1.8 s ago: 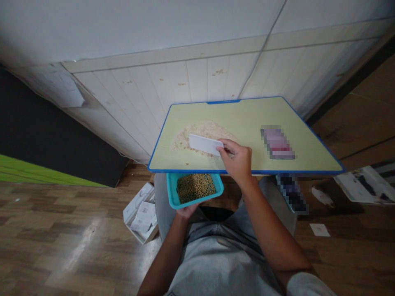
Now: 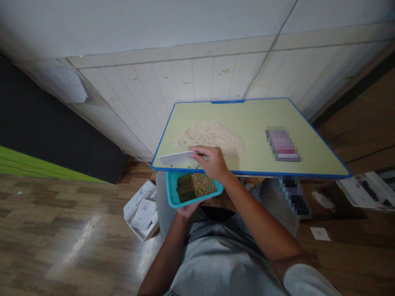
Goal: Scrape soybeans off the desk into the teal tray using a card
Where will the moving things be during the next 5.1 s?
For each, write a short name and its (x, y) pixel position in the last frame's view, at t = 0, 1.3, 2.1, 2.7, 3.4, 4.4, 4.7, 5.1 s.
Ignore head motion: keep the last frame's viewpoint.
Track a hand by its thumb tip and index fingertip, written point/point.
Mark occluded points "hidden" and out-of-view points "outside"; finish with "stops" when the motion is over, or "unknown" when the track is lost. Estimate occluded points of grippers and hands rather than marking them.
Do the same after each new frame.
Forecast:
white rectangular card: (177, 157) (199, 167) (214, 157) (217, 145) (210, 140) (212, 142) (208, 141) (195, 143)
teal plastic tray of beans: (194, 187) (205, 187) (205, 188) (205, 189) (205, 189) (206, 189) (205, 189) (198, 187)
left hand: (177, 184)/(190, 174) (189, 185)/(200, 176) (189, 183)/(199, 177) (189, 183)/(199, 178) (188, 184)/(197, 179) (190, 185)/(198, 181) (189, 185)/(197, 180) (182, 182)/(194, 175)
right hand: (191, 155)/(184, 154) (213, 164)/(207, 164) (228, 159)/(225, 155) (228, 148)/(224, 143) (224, 143)/(217, 139) (225, 144)/(220, 140) (219, 143)/(213, 139) (207, 145)/(199, 140)

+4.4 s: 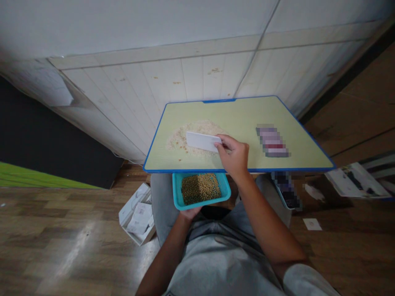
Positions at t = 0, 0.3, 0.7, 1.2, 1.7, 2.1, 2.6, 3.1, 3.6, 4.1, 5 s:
white rectangular card: (203, 141) (199, 141) (187, 143) (182, 147) (186, 145) (183, 146) (179, 149) (170, 154) (166, 157) (162, 161) (148, 152)
teal plastic tray of beans: (201, 188) (200, 188) (192, 187) (189, 186) (189, 186) (189, 186) (189, 185) (185, 184) (183, 185) (178, 185) (176, 185)
left hand: (185, 186)/(192, 181) (184, 185)/(192, 180) (176, 183)/(189, 175) (173, 185)/(185, 174) (174, 185)/(185, 174) (174, 185)/(185, 174) (173, 185)/(184, 174) (169, 186)/(180, 175) (167, 186)/(177, 175) (164, 186)/(175, 175) (160, 186)/(173, 177)
right hand: (216, 143)/(211, 139) (210, 142)/(204, 139) (199, 145)/(190, 140) (196, 148)/(187, 145) (198, 146)/(190, 144) (195, 148)/(186, 145) (191, 150)/(183, 147) (184, 154)/(176, 151) (180, 157)/(173, 155) (177, 158)/(169, 157) (163, 148)/(154, 146)

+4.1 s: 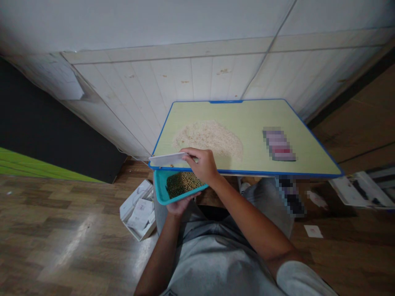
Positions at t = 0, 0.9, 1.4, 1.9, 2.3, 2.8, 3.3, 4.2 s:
white rectangular card: (168, 159) (155, 149) (171, 154) (184, 157) (191, 156) (188, 158) (193, 155) (209, 155)
teal plastic tray of beans: (181, 183) (179, 183) (178, 183) (180, 183) (193, 182) (192, 184) (194, 186) (198, 185)
left hand: (167, 183)/(178, 173) (163, 183)/(176, 175) (161, 183)/(175, 174) (169, 180)/(179, 171) (184, 177)/(194, 171) (183, 179)/(192, 170) (185, 177)/(195, 171) (184, 178)/(195, 173)
right hand: (182, 156)/(175, 155) (169, 146)/(160, 144) (187, 151)/(177, 152) (203, 156)/(194, 156) (210, 158)/(200, 158) (206, 160)/(196, 160) (211, 158)/(202, 156) (223, 157)/(217, 154)

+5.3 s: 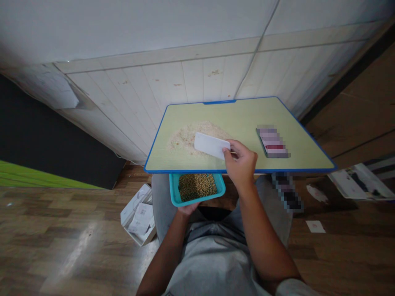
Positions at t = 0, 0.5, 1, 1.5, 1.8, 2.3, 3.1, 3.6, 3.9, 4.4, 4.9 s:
white rectangular card: (212, 146) (203, 149) (201, 150) (203, 149) (200, 150) stops
right hand: (225, 149)/(220, 144) (216, 149)/(209, 146) (215, 150)/(208, 146) (217, 150)/(209, 146) (214, 151)/(206, 147) stops

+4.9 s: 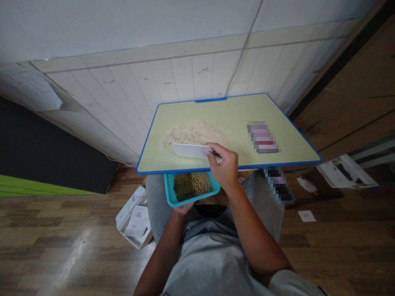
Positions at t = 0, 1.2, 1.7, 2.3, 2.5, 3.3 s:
white rectangular card: (191, 150) (192, 151) (192, 150) (195, 149) (199, 146) (225, 142)
right hand: (207, 152)/(199, 149) (208, 152)/(200, 149) (207, 151)/(200, 148) (209, 151)/(202, 148) (213, 149)/(208, 145) (238, 145)/(235, 139)

